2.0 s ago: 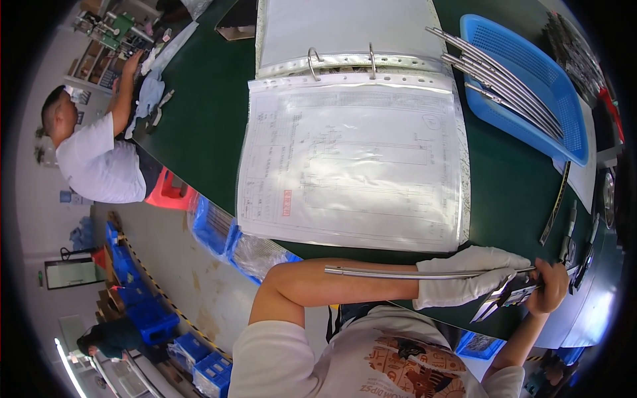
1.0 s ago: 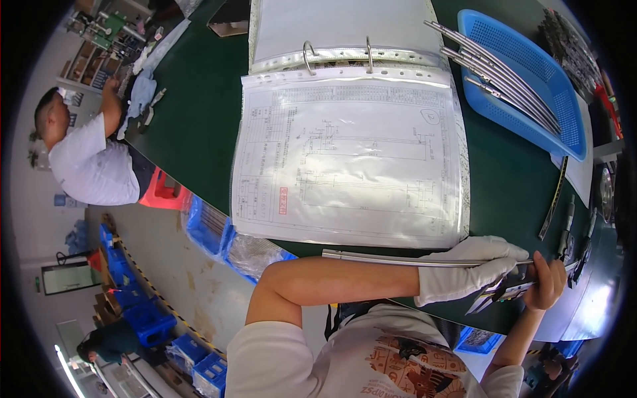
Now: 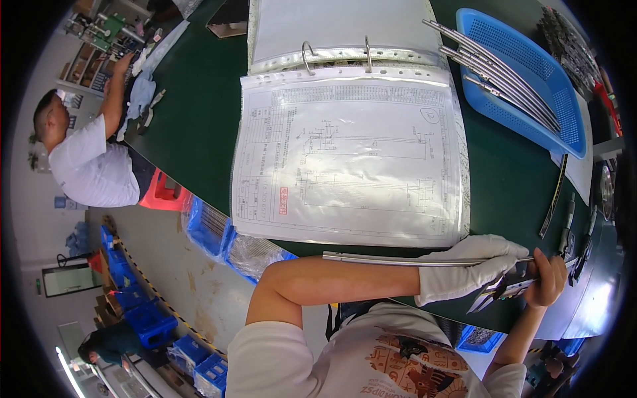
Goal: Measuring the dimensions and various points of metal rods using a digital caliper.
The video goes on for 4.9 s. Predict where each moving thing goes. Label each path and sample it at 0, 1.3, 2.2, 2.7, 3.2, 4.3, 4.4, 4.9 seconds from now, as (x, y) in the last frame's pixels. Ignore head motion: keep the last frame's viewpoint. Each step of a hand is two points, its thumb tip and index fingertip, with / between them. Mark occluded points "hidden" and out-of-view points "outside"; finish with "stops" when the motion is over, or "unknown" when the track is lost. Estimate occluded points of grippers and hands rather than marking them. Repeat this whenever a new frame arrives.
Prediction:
digital caliper: (516, 284) (547, 234) (527, 238) (523, 239) (526, 238) (528, 237) (561, 226) (582, 225)
steel rod: (434, 263) (467, 221) (467, 228) (466, 234) (467, 233) (472, 234) (472, 219) (507, 38)
left hand: (512, 263)/(517, 259) (481, 206)/(483, 236) (471, 206)/(475, 241) (470, 209)/(472, 244) (474, 206)/(472, 240) (477, 223)/(475, 240) (475, 201)/(475, 219) (520, 40)/(525, 51)
right hand: (533, 261)/(539, 250) (541, 259)/(560, 241) (530, 265)/(547, 248) (529, 265)/(548, 256) (532, 266)/(547, 251) (534, 262)/(549, 251) (556, 256)/(569, 244) (574, 253)/(586, 246)

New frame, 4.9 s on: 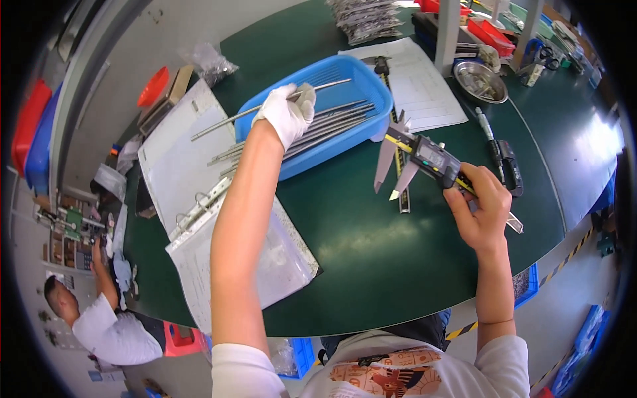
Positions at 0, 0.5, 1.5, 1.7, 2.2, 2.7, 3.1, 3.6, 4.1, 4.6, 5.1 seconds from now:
digital caliper: (435, 160) (455, 145) (399, 204) (382, 217) (397, 212) (396, 209) (395, 213) (392, 218) stops
steel rod: (271, 103) (290, 98) (289, 114) stops
steel rod: hidden hidden (321, 229) (309, 247) (275, 248) (279, 247) (283, 247) (287, 247) (290, 250) stops
left hand: (290, 84)/(301, 87) (311, 101)/(314, 106) (309, 220)/(307, 227) (322, 247)/(320, 243) (300, 227)/(324, 242) (295, 233)/(317, 246) unknown
right hand: (450, 189)/(461, 168) (467, 177)/(481, 159) (404, 231)/(415, 240) (395, 239)/(404, 250) (409, 247)/(419, 225) (415, 228)/(415, 197) (412, 233)/(418, 206) (410, 235)/(426, 216) (410, 237)/(424, 217) (410, 239)/(430, 223) (415, 231)/(425, 210)

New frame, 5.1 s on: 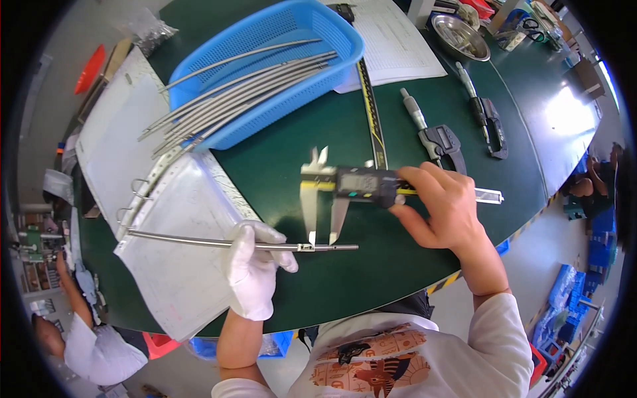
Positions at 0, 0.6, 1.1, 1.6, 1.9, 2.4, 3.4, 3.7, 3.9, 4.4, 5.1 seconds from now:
digital caliper: (366, 185) (448, 109) (442, 108) (426, 116) (432, 123) (366, 173) (368, 190) (368, 192) (366, 198) (366, 199) (413, 157)
steel rod: (245, 245) (232, 62) (235, 57) stops
steel rod: hidden hidden hidden (256, 63) (127, 105) (226, 224) (243, 246) (243, 248) (244, 252) (248, 251) (241, 227)
left hand: (237, 224)/(271, 235) (240, 46)/(255, 43) (267, 78)/(263, 78) (258, 67)/(247, 67) (108, 74)/(124, 76) (180, 220)/(188, 211) (175, 227)/(197, 253) (174, 228)/(195, 257) (176, 229)/(197, 258) (171, 231)/(198, 254) (212, 210)/(240, 225)
right hand: (398, 201)/(410, 175) (458, 145)/(476, 124) (455, 143)/(471, 123) (440, 148)/(458, 127) (439, 158)/(455, 124) (389, 198)/(395, 166) (393, 212)/(396, 184) (394, 214)/(402, 190) (394, 218)/(408, 196) (394, 218)/(417, 199) (415, 190)/(418, 179)

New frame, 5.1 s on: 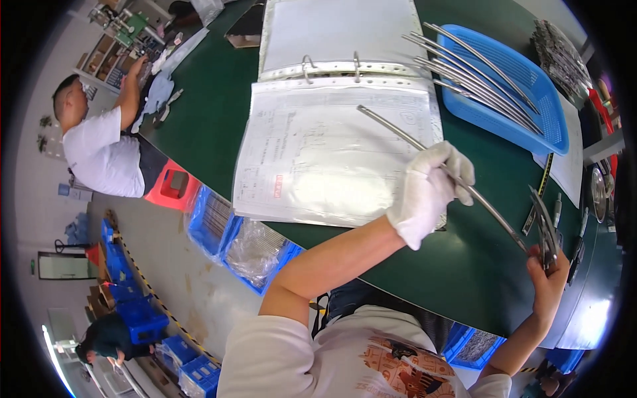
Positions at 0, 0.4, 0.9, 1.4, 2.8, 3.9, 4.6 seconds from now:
digital caliper: (546, 237) (563, 210) (545, 203) (528, 227) (543, 258) (510, 250) (507, 253)
steel rod: (453, 175) (452, 148) (426, 217) (413, 203) (409, 204) (429, 184) (440, 192)
left hand: (445, 141)/(448, 173) (507, 160)/(512, 200) (506, 201)/(517, 214) (509, 209)/(510, 228) (508, 206)/(517, 218) (461, 190)/(463, 201) (463, 190)/(461, 205)
right hand: (533, 258)/(536, 253) (549, 234)/(551, 229) (538, 224)/(538, 214) (528, 239)/(530, 228) (530, 273)/(568, 249) (522, 266)/(539, 230) (520, 264)/(537, 239)

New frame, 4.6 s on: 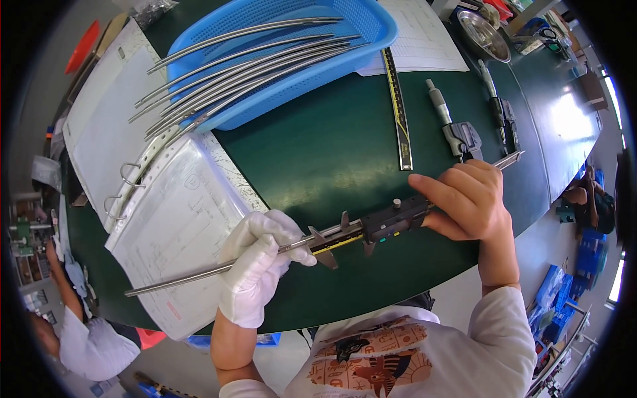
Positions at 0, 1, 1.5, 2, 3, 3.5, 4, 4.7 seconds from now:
digital caliper: (391, 221) (410, 202) (389, 234) (437, 234) (433, 237) (400, 240) (385, 258) (399, 252)
steel rod: (242, 263) (232, 251) (256, 277) (279, 289) (238, 265) (226, 259) (241, 260) (244, 264)
left hand: (265, 235)/(282, 241) (291, 213)/(308, 217) (295, 211)/(319, 205) (323, 233)/(336, 231) (263, 206)/(296, 197) (250, 220)/(274, 215) (267, 227)/(289, 226) (267, 234)/(286, 233)
right hand: (422, 214)/(421, 176) (431, 207)/(431, 160) (403, 240)/(398, 199) (449, 240)/(442, 197) (425, 246)/(452, 195) (418, 245)/(452, 199) (402, 257)/(455, 214) (410, 255)/(467, 208)

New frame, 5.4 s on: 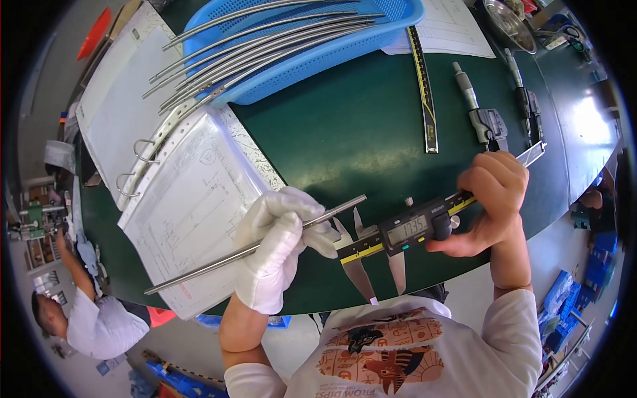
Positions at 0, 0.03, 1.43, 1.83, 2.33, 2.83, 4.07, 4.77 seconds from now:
digital caliper: (414, 228) (414, 228) (417, 226) (453, 207) (464, 195) (432, 221) (419, 224) (462, 201)
steel rod: (259, 245) (259, 245) (267, 241) (259, 243) (258, 247) (254, 258) (268, 250) (258, 256)
left hand: (289, 217)/(305, 216) (289, 218)/(305, 217) (292, 220)/(302, 221) (330, 205)/(345, 208) (342, 203)/(349, 213) (308, 225)/(323, 222) (305, 227)/(305, 226) (340, 211)/(348, 220)
right hand: (429, 234)/(478, 192) (430, 233)/(477, 193) (442, 230)/(475, 198) (453, 224)/(482, 183) (465, 214)/(484, 172) (440, 228)/(465, 189) (443, 230)/(469, 193) (462, 219)/(484, 177)

